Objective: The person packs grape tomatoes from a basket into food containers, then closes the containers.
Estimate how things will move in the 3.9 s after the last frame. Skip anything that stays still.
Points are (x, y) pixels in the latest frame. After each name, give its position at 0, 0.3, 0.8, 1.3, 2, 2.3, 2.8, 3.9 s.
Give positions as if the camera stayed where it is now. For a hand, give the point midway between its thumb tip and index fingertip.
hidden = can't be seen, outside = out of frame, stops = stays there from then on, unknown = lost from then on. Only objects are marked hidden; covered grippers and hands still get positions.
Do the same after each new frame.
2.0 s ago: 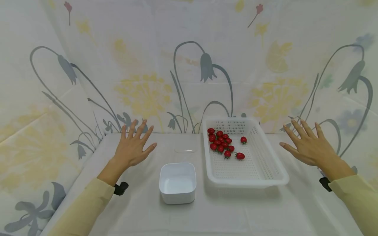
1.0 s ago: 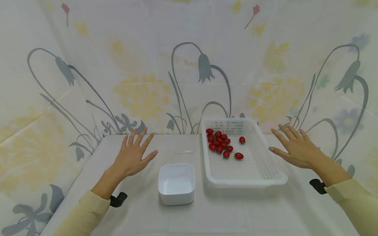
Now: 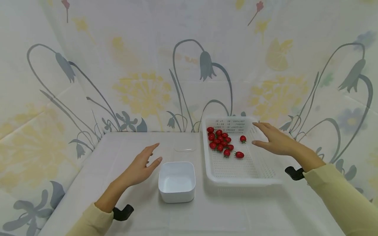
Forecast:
red grape tomato: (239, 155) (239, 155) (239, 155) (239, 155) (240, 157) (238, 153) (236, 151) (197, 159)
left hand: (163, 150) (163, 156) (164, 163) (165, 168) stops
right hand: (253, 133) (249, 132) (246, 140) (240, 149) (237, 155) (235, 152) (235, 149) (198, 158)

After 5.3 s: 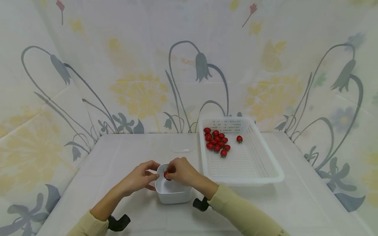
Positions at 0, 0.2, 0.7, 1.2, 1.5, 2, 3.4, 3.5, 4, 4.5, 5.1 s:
red grape tomato: (223, 153) (223, 153) (223, 153) (223, 153) (223, 153) (223, 153) (223, 153) (223, 153) (221, 154) (217, 152) (210, 148)
right hand: (168, 175) (169, 177) (168, 182) (172, 175) (192, 161) (224, 138) (224, 153) (223, 153) (221, 155) (218, 153) (212, 148)

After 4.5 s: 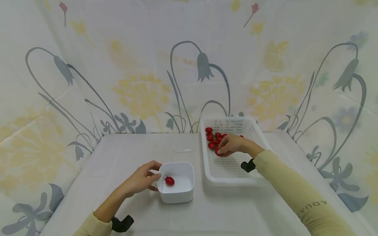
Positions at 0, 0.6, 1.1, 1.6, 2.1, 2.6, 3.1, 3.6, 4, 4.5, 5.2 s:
red grape tomato: (219, 152) (212, 148) (204, 150) (192, 159) (180, 171) (171, 180) (166, 184) (167, 187) stops
right hand: (220, 152) (214, 148) (207, 150) (194, 159) (181, 170) (174, 180) (168, 183) (169, 187) (170, 186) (181, 173) (206, 160)

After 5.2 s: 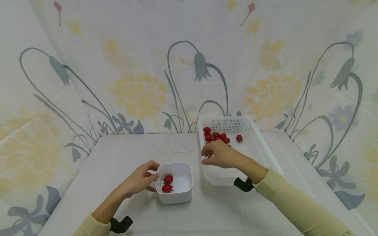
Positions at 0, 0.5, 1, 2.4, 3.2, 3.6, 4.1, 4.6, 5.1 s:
red grape tomato: (228, 148) (228, 148) (228, 148) (225, 153) (219, 150) (214, 153) (208, 156) (200, 157) (185, 166)
right hand: (204, 160) (223, 145) (229, 142) (224, 153) (219, 151) (215, 153) (210, 156) (201, 158) (186, 167)

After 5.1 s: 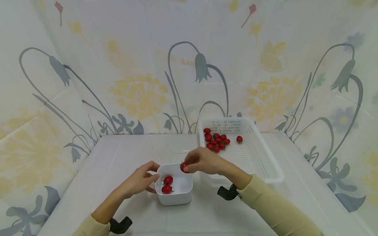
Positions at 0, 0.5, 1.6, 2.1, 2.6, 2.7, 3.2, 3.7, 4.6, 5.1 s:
red grape tomato: (185, 167) (174, 174) (171, 186) stops
right hand: (186, 168) (176, 174) (171, 184) (173, 182) (182, 174) (184, 172) (200, 166) (216, 155) (226, 147) (222, 150)

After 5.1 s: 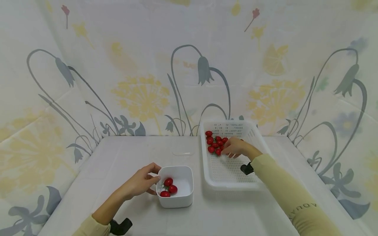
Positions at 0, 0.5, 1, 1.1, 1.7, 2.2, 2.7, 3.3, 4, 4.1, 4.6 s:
red grape tomato: (218, 151) (218, 151) (218, 155) (218, 156) (213, 157) (212, 157) (211, 155) (206, 155) (192, 164) (189, 165) (179, 173)
right hand: (224, 153) (218, 154) (217, 156) (217, 156) (213, 157) (212, 156) (213, 154) (208, 153) (193, 162) (190, 163) (180, 172)

